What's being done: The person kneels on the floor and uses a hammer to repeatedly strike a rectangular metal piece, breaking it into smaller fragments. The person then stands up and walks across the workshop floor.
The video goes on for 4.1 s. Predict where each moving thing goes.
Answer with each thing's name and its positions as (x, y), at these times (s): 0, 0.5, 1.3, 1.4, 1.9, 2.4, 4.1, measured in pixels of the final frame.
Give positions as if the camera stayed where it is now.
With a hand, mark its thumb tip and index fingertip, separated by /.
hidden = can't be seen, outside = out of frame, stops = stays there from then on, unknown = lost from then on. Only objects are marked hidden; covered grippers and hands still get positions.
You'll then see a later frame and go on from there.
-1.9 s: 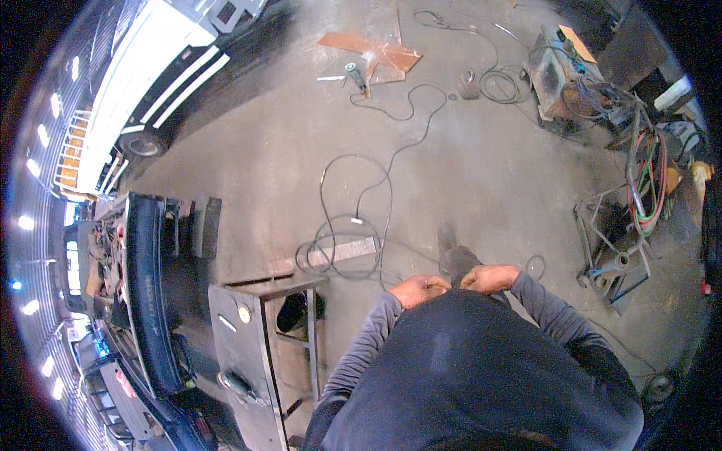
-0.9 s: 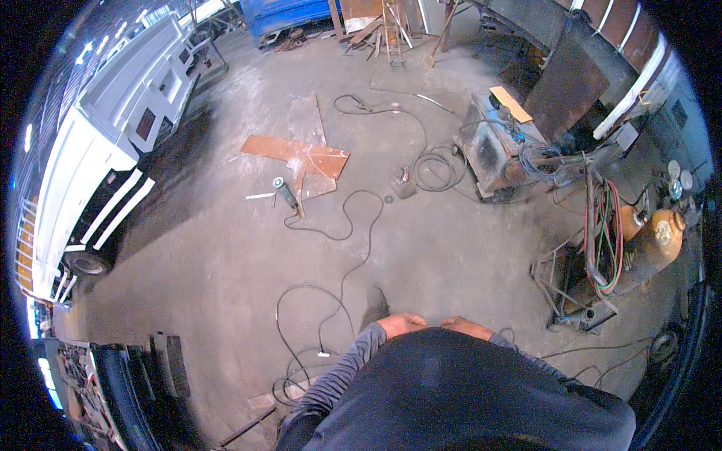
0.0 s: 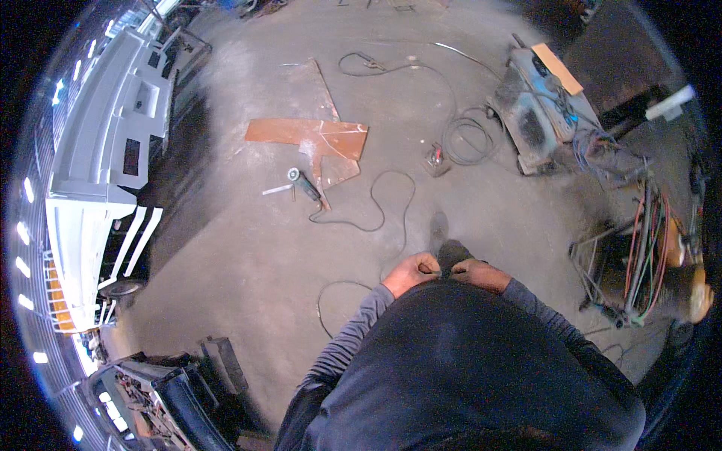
black waist pouch with strap: hidden hidden (437, 86) (437, 71) (434, 1) outside outside
left hand: (439, 279)/(436, 275) (435, 192)/(434, 196) (374, 91)/(377, 95) (365, 86)/(369, 87) (327, 73)/(325, 73) (339, 52)/(337, 53) (447, 9)/(444, 15)
right hand: (453, 281)/(452, 277) (459, 193)/(458, 197) (454, 58)/(451, 63) (454, 39)/(451, 44) outside outside unknown

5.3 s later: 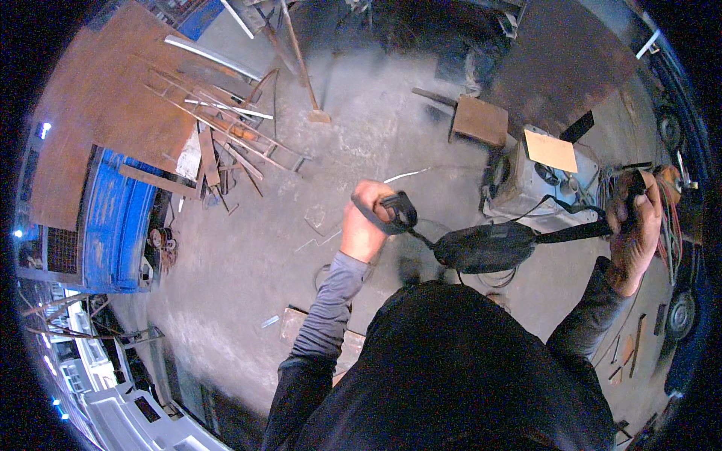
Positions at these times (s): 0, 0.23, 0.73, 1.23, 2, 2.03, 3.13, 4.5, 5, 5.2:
black waist pouch with strap: (485, 248) (477, 241) (473, 196) (475, 89) (430, 33) (428, 33) (416, 23) (437, 30) (440, 24) (443, 16)
left hand: (388, 203)/(386, 197) (398, 191)/(392, 180) (425, 165)/(424, 150) (418, 87)/(424, 84) (423, 22)/(423, 30) (423, 21)/(423, 29) (416, 6)/(412, 15) (430, 24)/(434, 35) (432, 16)/(433, 23) (439, 10)/(438, 18)
right hand: (641, 195)/(634, 175) (630, 200)/(623, 180) (581, 152)/(576, 142) (520, 82)/(519, 67) (452, 34)/(450, 20) (450, 34)/(449, 20) (442, 19)/(444, 10) outside outside outside

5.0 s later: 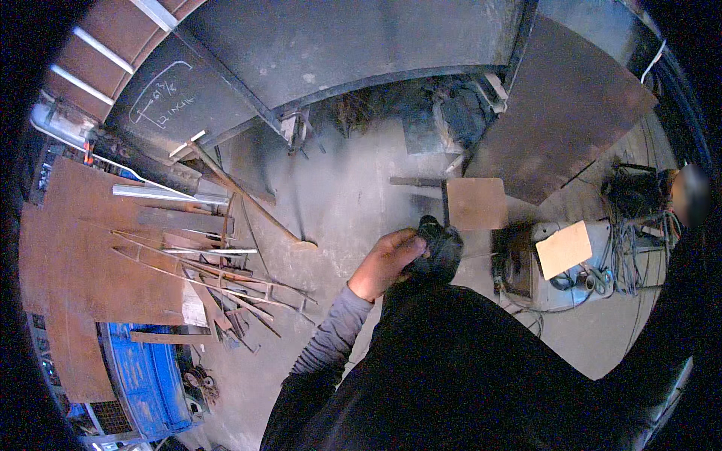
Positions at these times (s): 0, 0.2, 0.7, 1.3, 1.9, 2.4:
black waist pouch with strap: (438, 251) (439, 223) (404, 170) (392, 167) (376, 172) (382, 175)
left hand: (423, 239)/(426, 248) (430, 214)/(430, 224) (404, 149)/(403, 166) (382, 150)/(382, 168) (372, 155)/(375, 171) (372, 161)/(375, 176)
right hand: (648, 154)/(656, 113) (652, 146)/(661, 109) (649, 118)/(666, 87) outside outside outside

